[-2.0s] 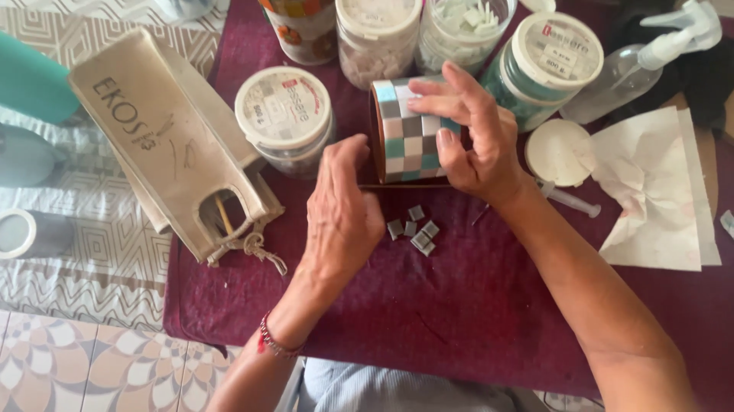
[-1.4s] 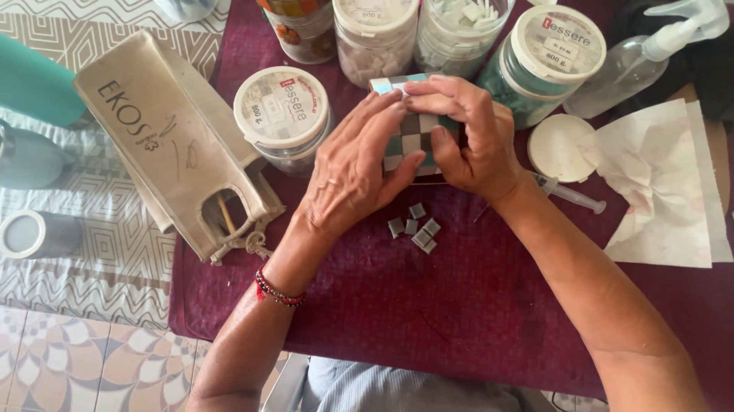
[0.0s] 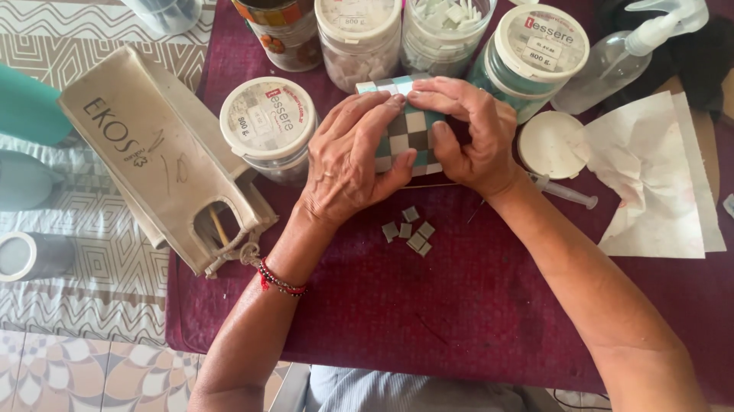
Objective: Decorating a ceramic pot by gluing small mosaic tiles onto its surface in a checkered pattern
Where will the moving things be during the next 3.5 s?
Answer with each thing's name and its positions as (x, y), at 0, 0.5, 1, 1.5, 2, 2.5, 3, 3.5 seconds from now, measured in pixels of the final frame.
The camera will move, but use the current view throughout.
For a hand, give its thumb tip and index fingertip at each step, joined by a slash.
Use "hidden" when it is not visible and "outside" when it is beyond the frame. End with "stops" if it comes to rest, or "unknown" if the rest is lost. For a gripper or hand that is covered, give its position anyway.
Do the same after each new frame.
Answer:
plastic glue syringe: (559, 190) (559, 190) (559, 190) (559, 190) (559, 190) (559, 190) (559, 190) (525, 178)
left hand: (412, 146)/(398, 105) (414, 150)/(412, 112) (423, 151)/(414, 108) (420, 143)/(409, 87) (368, 179)/(349, 118) (382, 182)/(384, 159) (389, 182)/(386, 127) (383, 182)/(375, 120)
right hand: (433, 122)/(436, 86) (438, 127)/(431, 85) (445, 124)/(426, 92) (457, 107)/(470, 38) (476, 92)/(464, 46) (458, 167)/(446, 120) (480, 157)/(455, 116) (544, 194)/(535, 177)

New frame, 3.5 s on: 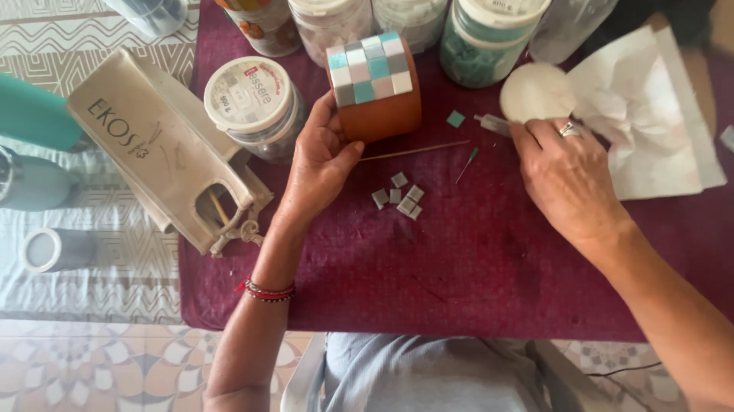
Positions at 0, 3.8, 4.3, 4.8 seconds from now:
terracotta pot with mosaic tiles: (374, 87) (376, 67) stops
plastic glue syringe: (505, 127) (372, 99) (380, 94) (393, 87)
right hand: (527, 141)/(515, 125) (385, 163)/(387, 174) (394, 155)/(395, 170) (407, 149)/(407, 164)

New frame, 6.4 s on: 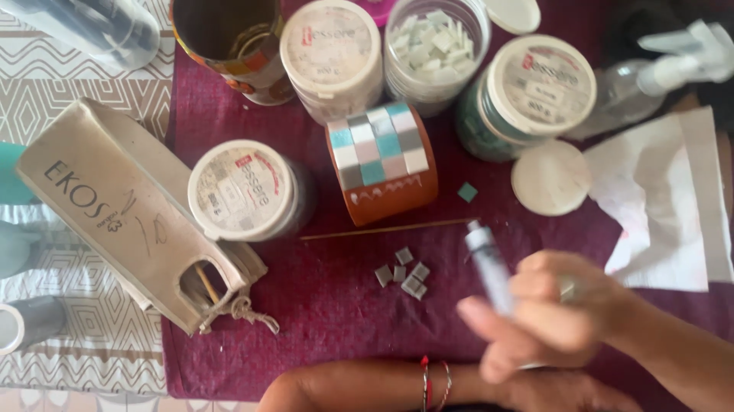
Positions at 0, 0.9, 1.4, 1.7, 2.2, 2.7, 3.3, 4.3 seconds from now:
plastic glue syringe: (491, 269) (458, 315) (442, 329) (447, 308) (523, 198) (596, 211) stops
needle with green hub: (483, 235) (483, 235) (483, 235) (483, 235) (483, 235) (461, 259) (441, 133) (436, 141)
left hand: (636, 398)/(673, 395) (453, 303)/(468, 266) (446, 312)/(461, 288) (464, 313)/(481, 281) (481, 260)/(467, 255) (457, 280)/(452, 281) (383, 233)/(328, 209) (376, 224)/(332, 191)
right hand: (484, 357)/(508, 313) (456, 290)/(441, 253) (447, 288)/(421, 303) (464, 271)/(448, 289) (531, 210)/(572, 185) (475, 273)/(459, 255) (482, 145)/(485, 140) (460, 151)/(480, 157)

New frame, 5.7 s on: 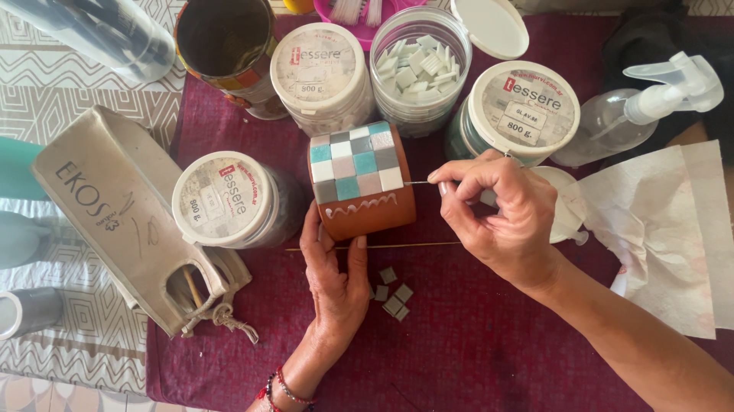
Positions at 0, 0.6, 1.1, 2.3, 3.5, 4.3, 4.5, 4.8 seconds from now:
needle with green hub: (421, 183) (463, 146) (561, 138) hidden (443, 256) (558, 264) (592, 267) (649, 271)
printed white paper towel: (659, 235) (659, 235) (659, 235) (670, 242) (385, 192) (339, 180) (466, 221) (668, 283)
left hand: (359, 241)/(314, 205) (369, 262)/(316, 270) (361, 242)/(293, 219) (665, 267)/(704, 250) (455, 266)/(467, 249) (378, 226)/(384, 220) (418, 216)/(426, 212) (664, 291)/(657, 272)
right hand: (442, 182)/(467, 194) (490, 161)/(528, 180) (590, 151)/(660, 188) outside (453, 286)/(475, 291) (552, 314)/(570, 343) (716, 318)/outside (637, 271)/(670, 279)

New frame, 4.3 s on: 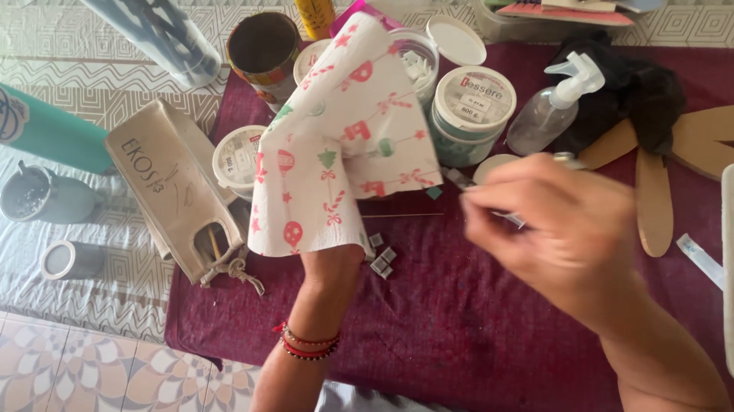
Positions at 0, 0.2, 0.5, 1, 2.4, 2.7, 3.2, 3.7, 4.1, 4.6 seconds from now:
needle with green hub: (471, 164) (491, 162) (522, 160) (464, 178) (435, 219) stops
printed white paper towel: (338, 143) (433, 178) (591, 229) (575, 245) stops
left hand: (370, 196)/(374, 190) (402, 189)/(408, 184) (600, 249)/(599, 240) (475, 324)/(501, 307) (304, 206)/(285, 178) (296, 210)/(277, 201) (254, 207)/(235, 206) (202, 196)/(141, 181) (184, 179)/(142, 162) (261, 201)/(270, 199)
right hand: (466, 195)/(474, 207) (542, 166)/(563, 167) (515, 162)/(531, 162) (479, 181)/(472, 177) (406, 65)/(392, 63) (431, 48)/(420, 48) (394, 98)/(383, 89) (387, 139)/(381, 131) (413, 121)/(401, 106) (337, 103)/(336, 83)

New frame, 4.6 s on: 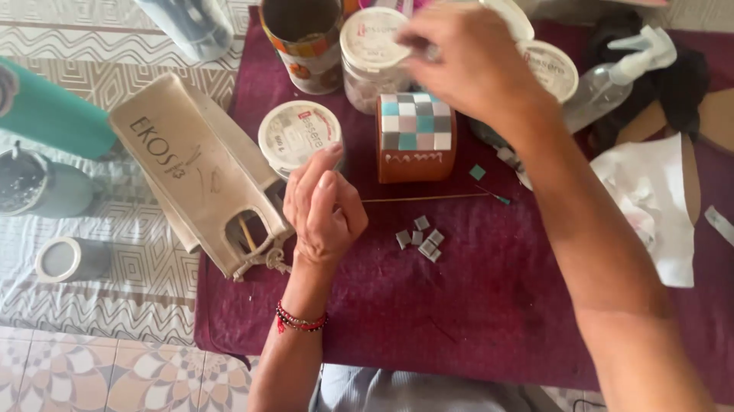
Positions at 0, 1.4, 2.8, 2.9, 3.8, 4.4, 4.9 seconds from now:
pale pink square tile: hidden hidden (443, 239) (446, 250) (421, 213) (392, 188) (392, 176)
left hand: (336, 176)/(344, 175) (375, 35)/(382, 28) (432, 234)/(419, 190) (408, 232)/(389, 197) (419, 197)/(413, 176) (412, 192)/(408, 156) (411, 193)/(407, 166)

